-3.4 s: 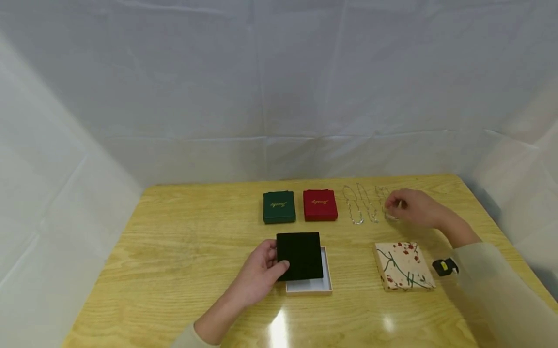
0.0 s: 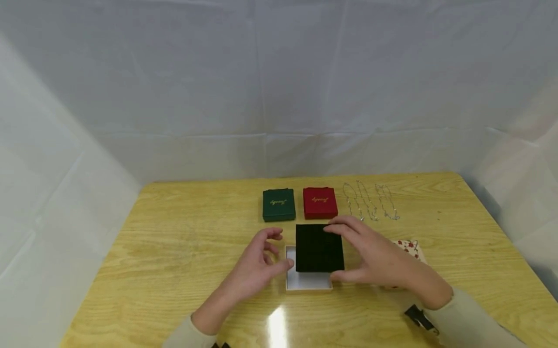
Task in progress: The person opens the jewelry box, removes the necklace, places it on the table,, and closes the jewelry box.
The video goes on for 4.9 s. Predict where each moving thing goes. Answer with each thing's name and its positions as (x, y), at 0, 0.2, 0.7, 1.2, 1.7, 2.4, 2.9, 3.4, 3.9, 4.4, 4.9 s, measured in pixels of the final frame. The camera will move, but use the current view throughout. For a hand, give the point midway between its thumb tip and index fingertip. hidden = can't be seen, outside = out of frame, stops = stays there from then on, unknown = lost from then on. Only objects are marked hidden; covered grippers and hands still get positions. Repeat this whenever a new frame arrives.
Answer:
black velvet insert pad: (319, 247) (323, 249) (325, 257) (326, 261) (326, 264) (318, 267) (313, 267) (310, 268) stops
left hand: (281, 243) (282, 246) (283, 256) (283, 261) stops
right hand: (320, 249) (323, 250) (324, 257) (323, 261) (322, 263) (313, 265) (308, 266) stops

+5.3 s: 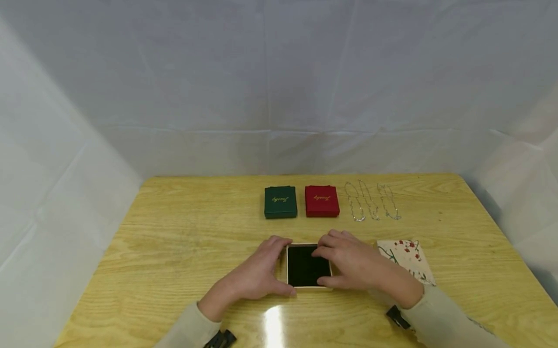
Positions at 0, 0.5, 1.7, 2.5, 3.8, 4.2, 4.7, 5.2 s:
floral patterned box lid: (405, 263) (405, 263) (405, 263) (405, 262) (403, 261) (398, 257) (390, 251) (374, 248)
right hand: (307, 265) (307, 264) (352, 250) (382, 258) (382, 259) (378, 254) (369, 248) (354, 247)

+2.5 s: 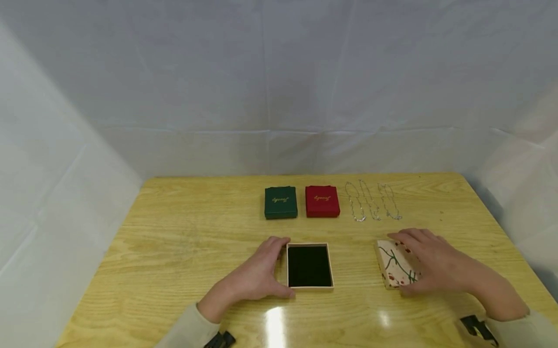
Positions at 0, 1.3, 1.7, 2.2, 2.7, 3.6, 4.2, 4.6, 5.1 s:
jewelry box base with white interior: (310, 266) (309, 266) (309, 266) (310, 266) (310, 266) (310, 266) (301, 281) (300, 286) hidden
floral patterned box lid: (405, 264) (403, 263) (398, 258) (390, 252) (373, 250) (338, 250) (318, 255) (312, 258) (310, 260)
right hand: (383, 258) (382, 259) (378, 255) (370, 248) (355, 247) (322, 247) (303, 253) (296, 256) (293, 258)

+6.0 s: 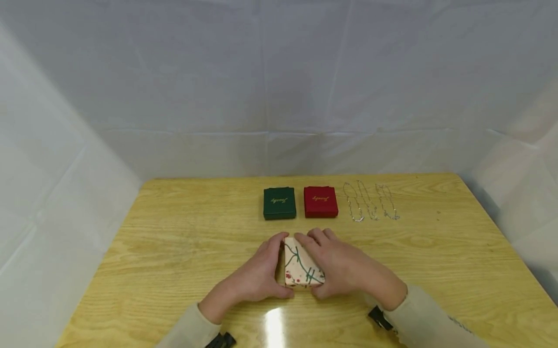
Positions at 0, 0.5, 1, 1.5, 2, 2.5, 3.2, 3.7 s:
right hand: (296, 259) (296, 259) (296, 260) (300, 259) (311, 259) stops

